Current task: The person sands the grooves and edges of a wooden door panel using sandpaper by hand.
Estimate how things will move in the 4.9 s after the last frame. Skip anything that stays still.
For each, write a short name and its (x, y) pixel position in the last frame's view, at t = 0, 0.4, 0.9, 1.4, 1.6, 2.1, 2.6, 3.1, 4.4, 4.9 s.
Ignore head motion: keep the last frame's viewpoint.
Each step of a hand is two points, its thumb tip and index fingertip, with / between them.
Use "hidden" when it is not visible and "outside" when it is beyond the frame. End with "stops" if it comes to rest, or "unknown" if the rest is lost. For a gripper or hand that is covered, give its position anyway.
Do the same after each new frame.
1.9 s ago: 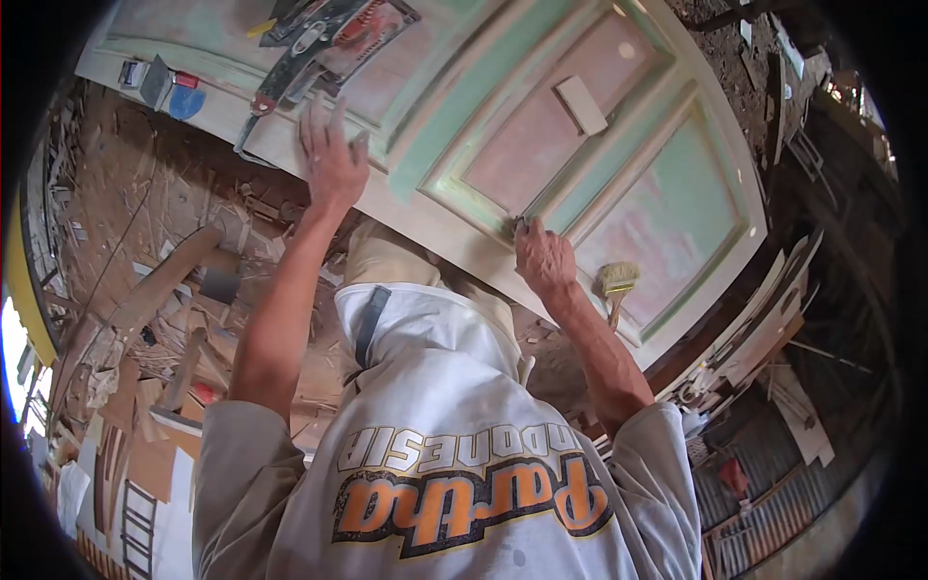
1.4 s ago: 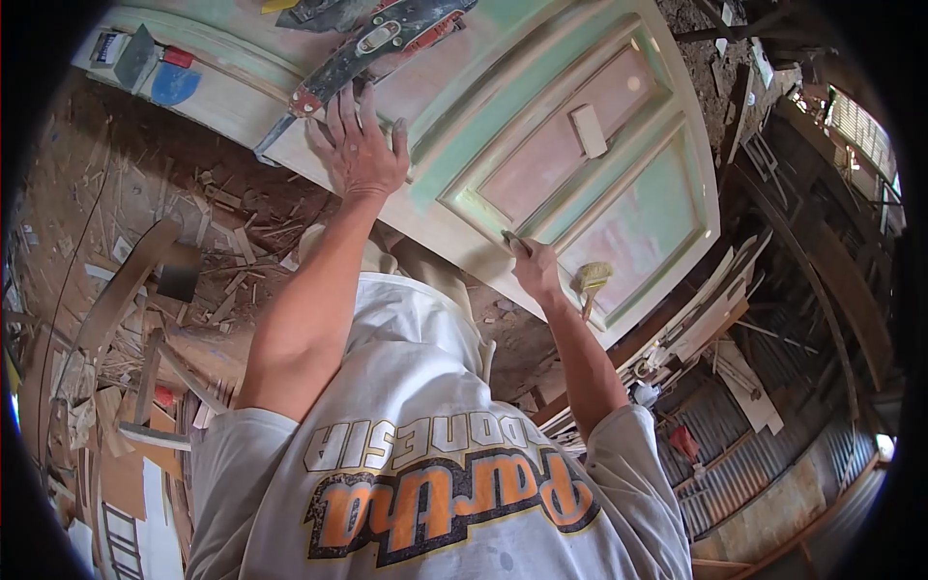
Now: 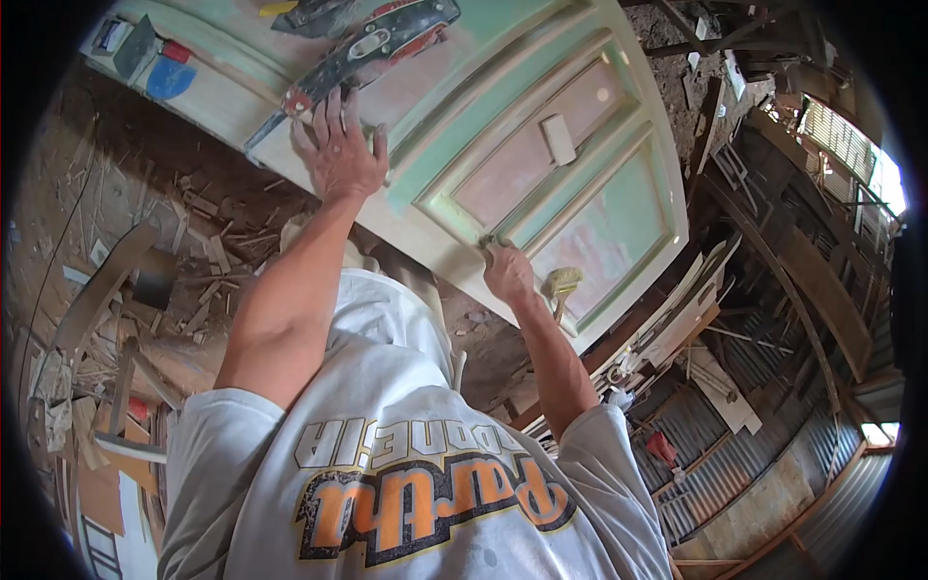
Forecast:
small folded piece of sandpaper: (490, 242) (487, 246) (486, 244) (509, 226) (484, 242) (502, 229) (500, 231) (495, 240) (486, 246) (487, 244)
right hand: (489, 255)/(487, 248) (497, 253)/(498, 250) (487, 251)/(486, 253) (510, 245)/(504, 236) (492, 256)/(486, 249) (500, 249)/(502, 246) (495, 246)/(496, 240) (496, 252)/(495, 243) (489, 250)/(485, 249) (494, 249)/(488, 240)

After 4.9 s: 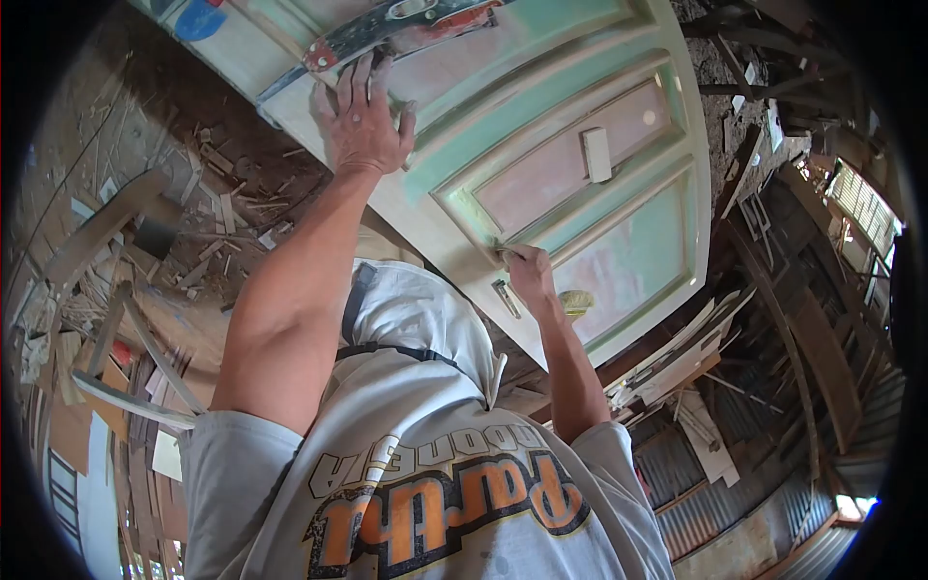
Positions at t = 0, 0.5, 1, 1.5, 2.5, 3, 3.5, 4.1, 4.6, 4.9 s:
small folded piece of sandpaper: (502, 251) (519, 244) (530, 239) (576, 274) (481, 220) (472, 217) (508, 217) (486, 208) (462, 197) (465, 198)
right hand: (509, 258)/(504, 248) (517, 249)/(515, 248) (526, 244)/(522, 236) (574, 276)/(583, 261) (457, 212)/(461, 197) (459, 230)/(473, 200) (494, 228)/(503, 212) (489, 214)/(491, 212) (462, 199)/(460, 196) (465, 209)/(463, 202)

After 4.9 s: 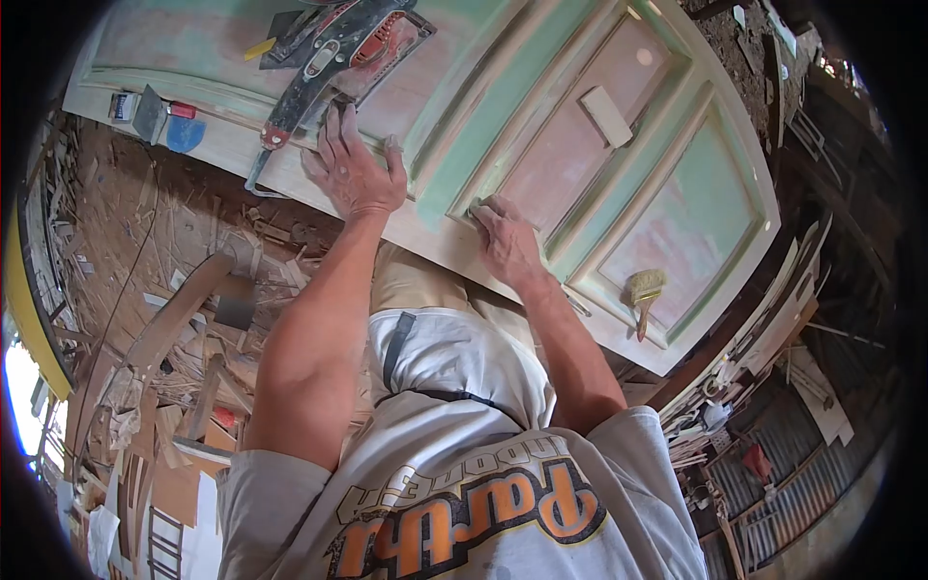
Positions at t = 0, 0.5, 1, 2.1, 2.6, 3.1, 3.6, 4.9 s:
right hand: (483, 220)/(479, 214) (479, 213)/(474, 205) (489, 199)/(494, 189) (489, 208)/(486, 205) (490, 231)/(488, 222) (484, 215)/(484, 209) (481, 224)/(477, 214) (484, 227)/(478, 217)

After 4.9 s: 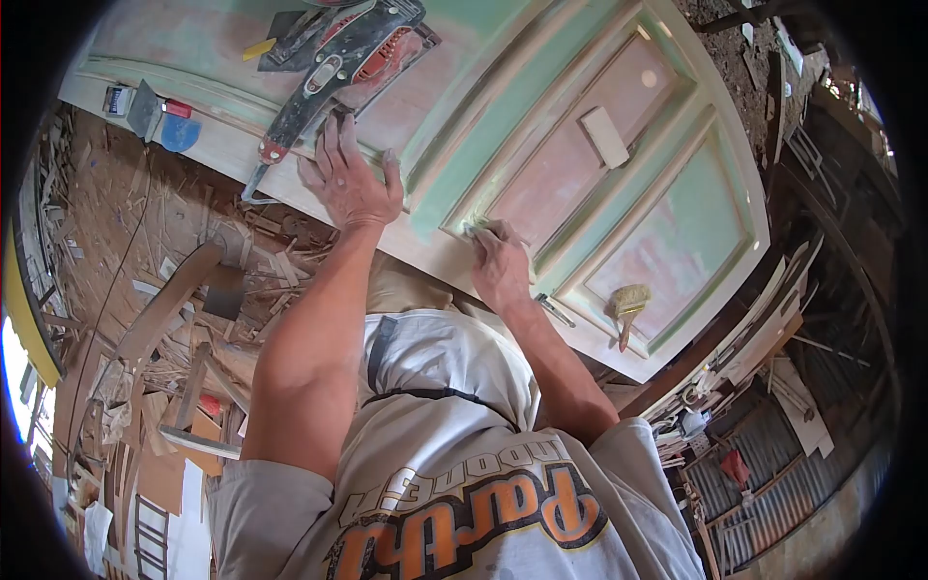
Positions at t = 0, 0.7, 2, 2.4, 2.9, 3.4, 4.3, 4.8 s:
right hand: (477, 243)/(471, 233) (481, 244)/(476, 242) (470, 216)/(465, 225) (475, 240)/(470, 235) (475, 215)/(467, 227) (473, 238)/(472, 239) (465, 225)/(469, 206) (476, 218)/(475, 219)

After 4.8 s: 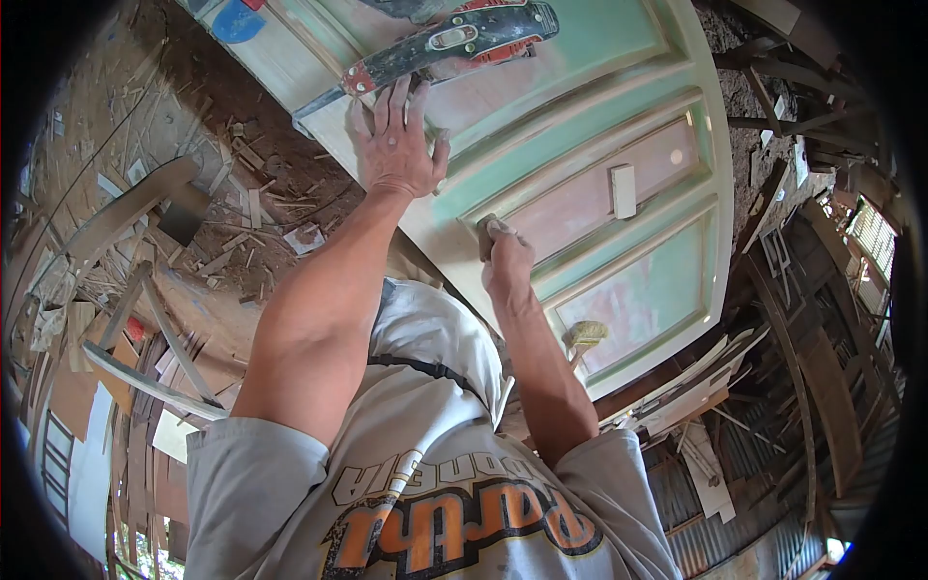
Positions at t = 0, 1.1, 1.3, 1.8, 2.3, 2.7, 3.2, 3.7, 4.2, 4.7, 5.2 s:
small folded piece of sandpaper: (487, 233) (486, 231) (503, 228) (491, 219) (495, 225) (489, 228) (493, 224) (480, 184) (456, 155) (466, 148) (453, 155)
left hand: (443, 133)/(424, 83) (448, 137)/(431, 84) (450, 138)/(432, 84) (449, 134)/(431, 84) (446, 134)/(429, 82) (421, 140)/(418, 94) (398, 162)/(408, 134) (444, 186)/(463, 177) (447, 160)/(442, 155) (471, 148)/(463, 139) (450, 166)/(449, 159)
right hand: (492, 221)/(491, 222) (496, 220)/(496, 221) (476, 222)/(506, 228) (483, 237)/(487, 214) (495, 218)/(495, 222) (480, 227)/(485, 228) (481, 229)/(482, 232) (478, 217)/(499, 186) (552, 327)/(575, 323) (597, 304)/(616, 303) (567, 259)/(599, 273)

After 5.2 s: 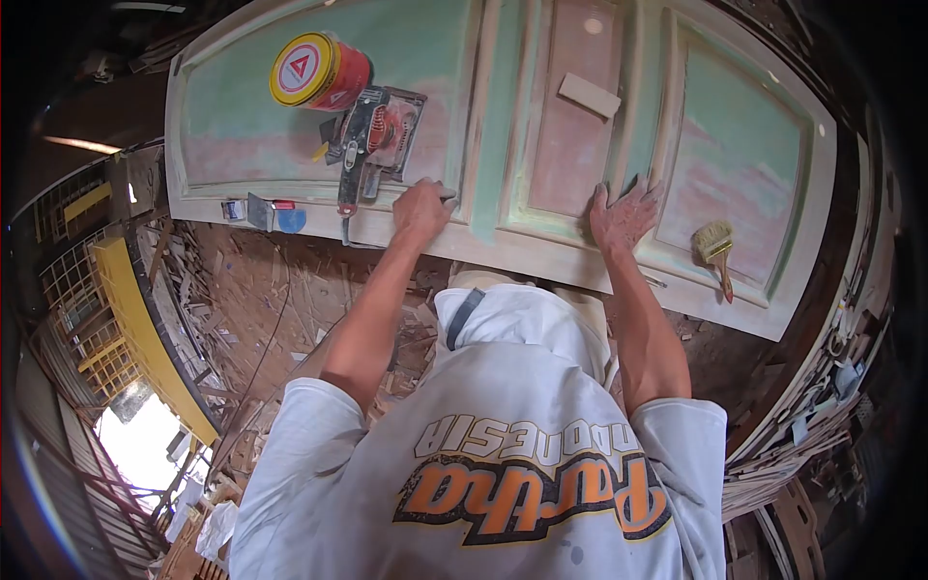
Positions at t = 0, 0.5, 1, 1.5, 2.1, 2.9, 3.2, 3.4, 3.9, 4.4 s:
left hand: (448, 202)/(449, 198) (449, 199)/(444, 196) (431, 200)/(425, 186) (428, 212)/(430, 208) (445, 212)/(445, 216) (438, 198)/(430, 190) (439, 224)/(441, 204) (436, 222)/(436, 205) (447, 225)/(442, 211) (462, 205)/(457, 204)

